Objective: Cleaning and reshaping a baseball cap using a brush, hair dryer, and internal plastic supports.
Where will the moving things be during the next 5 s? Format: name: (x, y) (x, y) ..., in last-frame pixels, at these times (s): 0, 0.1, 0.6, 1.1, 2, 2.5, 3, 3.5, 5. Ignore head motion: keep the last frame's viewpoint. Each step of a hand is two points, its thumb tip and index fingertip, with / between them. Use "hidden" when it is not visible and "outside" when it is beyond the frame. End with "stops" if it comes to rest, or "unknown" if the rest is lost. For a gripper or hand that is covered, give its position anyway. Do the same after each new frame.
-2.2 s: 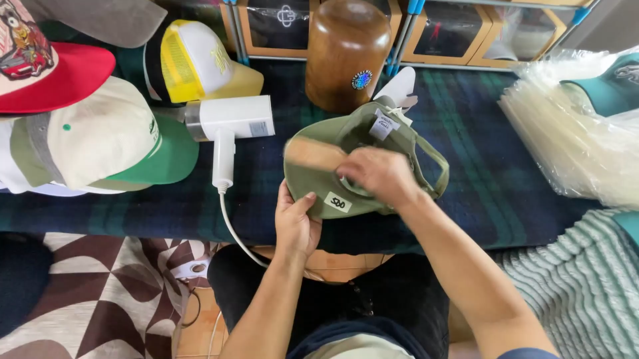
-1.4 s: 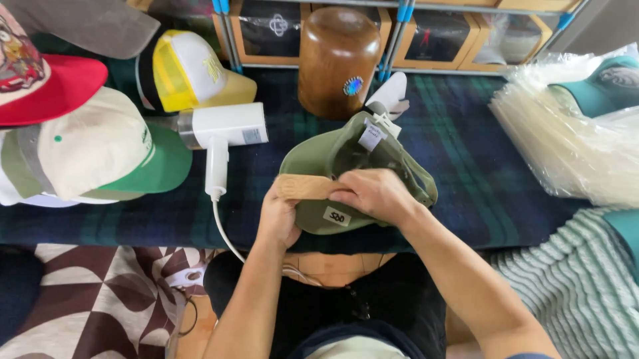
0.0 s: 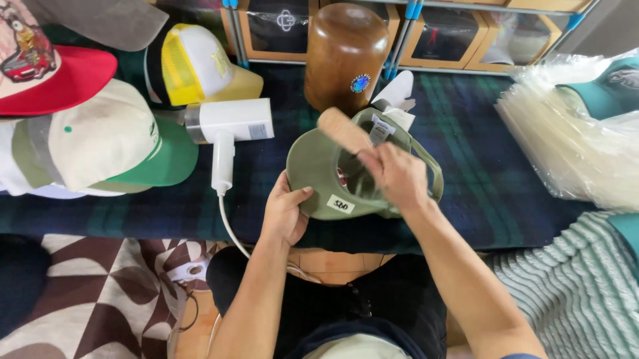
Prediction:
olive green baseball cap: (354, 168) (362, 163) (366, 153) (370, 150) (363, 151) (358, 154) (346, 162) (345, 150) (343, 160)
wooden cleaning brush: (349, 136) (318, 180) (324, 163) (315, 171) (348, 194) (327, 201) (372, 188) (344, 199) (350, 206)
left hand: (313, 191)/(304, 165) (314, 193)/(305, 165) (315, 173)/(309, 153) (315, 174)/(314, 157) (307, 137)/(315, 131) (311, 142)/(315, 134) (315, 169)/(318, 154) (314, 179)/(310, 156) (316, 179)/(313, 171)
right hand: (361, 158)/(377, 161) (336, 188)/(346, 186) (339, 178)/(356, 173) (334, 180)/(345, 175) (370, 208)/(378, 204) (351, 213)/(353, 207) (385, 223)/(393, 200) (362, 231)/(364, 207) (369, 240)/(370, 214)

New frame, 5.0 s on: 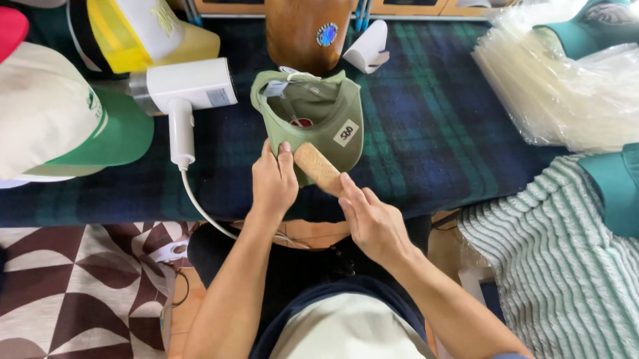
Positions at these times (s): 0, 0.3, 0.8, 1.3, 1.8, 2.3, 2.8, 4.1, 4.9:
olive green baseball cap: (312, 122) (321, 127) (316, 129) (312, 106) (332, 143) (332, 119) (332, 152) (337, 148) (341, 153)
wooden cleaning brush: (321, 171) (349, 143) (339, 159) (344, 112) (371, 105) (345, 101) (362, 130) (333, 137) (362, 135)
left hand: (284, 145)/(281, 136) (296, 145)/(294, 145) (288, 150)/(289, 144) (288, 132)/(288, 127) (291, 125)/(289, 108) (286, 130)/(274, 117) (304, 189)/(278, 160) (305, 181)/(285, 146) (306, 183)/(291, 145)
right hand: (343, 204)/(343, 177) (365, 179)/(368, 157) (359, 188)/(359, 166) (368, 153)/(371, 122) (395, 137)/(392, 112) (367, 146)/(365, 115) (376, 155)/(378, 146) (354, 160)/(345, 141) (378, 153)/(380, 144)

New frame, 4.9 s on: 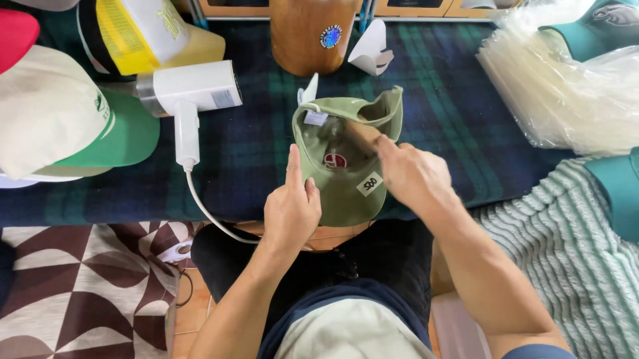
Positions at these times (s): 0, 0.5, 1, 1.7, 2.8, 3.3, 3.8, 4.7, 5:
olive green baseball cap: (344, 155) (346, 154) (345, 147) (328, 153) (323, 116) (317, 111) (313, 108) (316, 109) (311, 108)
wooden cleaning brush: (365, 137) (349, 149) (353, 130) (382, 141) (346, 125) (315, 147) (360, 119) (358, 124) (364, 124)
left hand: (310, 184)/(295, 147) (311, 180)/(294, 144) (296, 137)/(297, 118) (292, 190)/(260, 171) (275, 134)/(280, 119) (260, 138)/(264, 126) (262, 137)/(267, 124) (260, 141)/(268, 129) (257, 136)/(264, 121)
right hand: (382, 155)/(384, 146) (376, 173)/(370, 167) (377, 163)/(370, 155) (394, 163)/(395, 151) (365, 163)/(364, 140) (332, 170)/(329, 157) (368, 141)/(371, 135) (371, 148)/(372, 136) (376, 147)/(377, 133)

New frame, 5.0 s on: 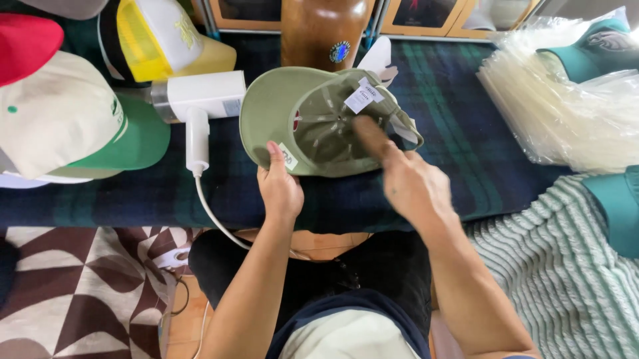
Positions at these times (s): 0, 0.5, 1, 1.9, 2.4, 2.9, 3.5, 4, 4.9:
olive green baseball cap: (323, 123) (325, 125) (315, 126) (324, 125) (335, 120) (345, 124) (358, 141) (365, 143) (354, 138)
wooden cleaning brush: (374, 140) (325, 151) (351, 147) (390, 138) (352, 141) (376, 174) (372, 148) (351, 175) (356, 139)
left hand: (271, 148)/(277, 134) (271, 151)/(277, 139) (262, 151)/(266, 135) (270, 148)/(274, 135) (298, 128)/(295, 114) (347, 52)/(329, 54) (359, 102)/(354, 108) (367, 100)/(373, 92) (353, 95)/(357, 81)
right hand: (386, 162)/(386, 148) (350, 180)/(344, 172) (371, 165)/(373, 160) (400, 160)/(401, 150) (370, 174)/(367, 155) (410, 209)/(401, 186) (388, 174)/(384, 152) (375, 203)/(366, 188) (378, 168)/(370, 149)

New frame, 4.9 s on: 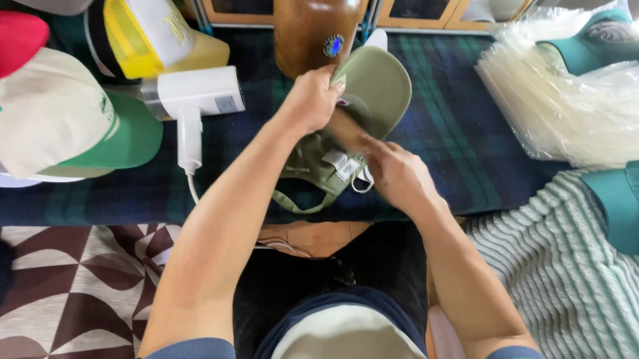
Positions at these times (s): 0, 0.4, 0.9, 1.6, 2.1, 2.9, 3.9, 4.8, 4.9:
olive green baseball cap: (344, 130) (348, 127) (348, 124) (351, 124) (357, 124) (356, 118) (364, 111) (357, 117) (357, 118)
wooden cleaning brush: (346, 131) (342, 138) (307, 182) (345, 174) (345, 151) (348, 168) (330, 165) (361, 125) (349, 142)
left hand: (342, 85)/(346, 71) (347, 80)/(352, 76) (344, 75)/(352, 65) (348, 79)/(354, 65) (358, 79)/(366, 74) (352, 74)/(358, 61) (359, 63)/(370, 51) (363, 77)/(369, 65) (364, 77)/(369, 65)
right hand: (369, 160)/(360, 140) (358, 156)/(349, 140) (338, 199)/(323, 184) (373, 195)/(364, 187) (374, 170)/(362, 154) (380, 195)/(370, 182) (358, 187)/(349, 162) (379, 146)/(374, 133) (367, 162)/(360, 149)

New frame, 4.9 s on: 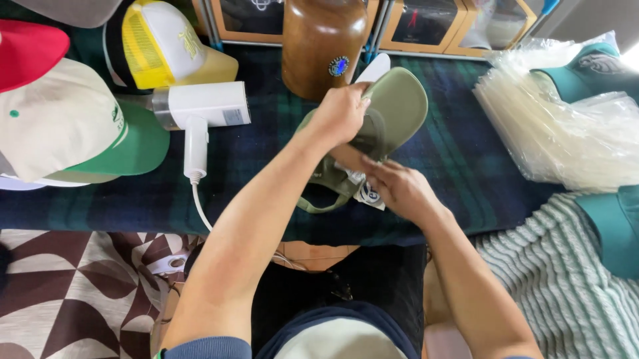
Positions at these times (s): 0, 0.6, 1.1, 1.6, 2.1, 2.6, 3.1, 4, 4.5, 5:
olive green baseball cap: (361, 138) (364, 142) (358, 138) (354, 140) (355, 129) (352, 129) (350, 137) (346, 83) (336, 149) (328, 152)
wooden cleaning brush: (352, 160) (356, 163) (352, 190) (362, 149) (332, 190) (344, 174) (357, 132) (398, 151) (388, 158) (357, 136)
left hand: (369, 99)/(375, 88) (367, 107)/(374, 95) (353, 102)/(359, 88) (357, 102)/(363, 87) (346, 86)/(352, 70) (343, 87)/(351, 76) (349, 92)/(357, 77) (294, 55)/(278, 8) (286, 181)/(259, 136) (290, 169)/(276, 165)
right hand: (370, 180)/(363, 167) (371, 182)/(363, 166) (384, 210)/(374, 204) (381, 173)/(374, 159) (359, 208)/(350, 195) (378, 192)/(374, 189) (373, 153)/(368, 142) (422, 193)/(419, 164) (404, 188)/(406, 168) (385, 177)/(380, 157)

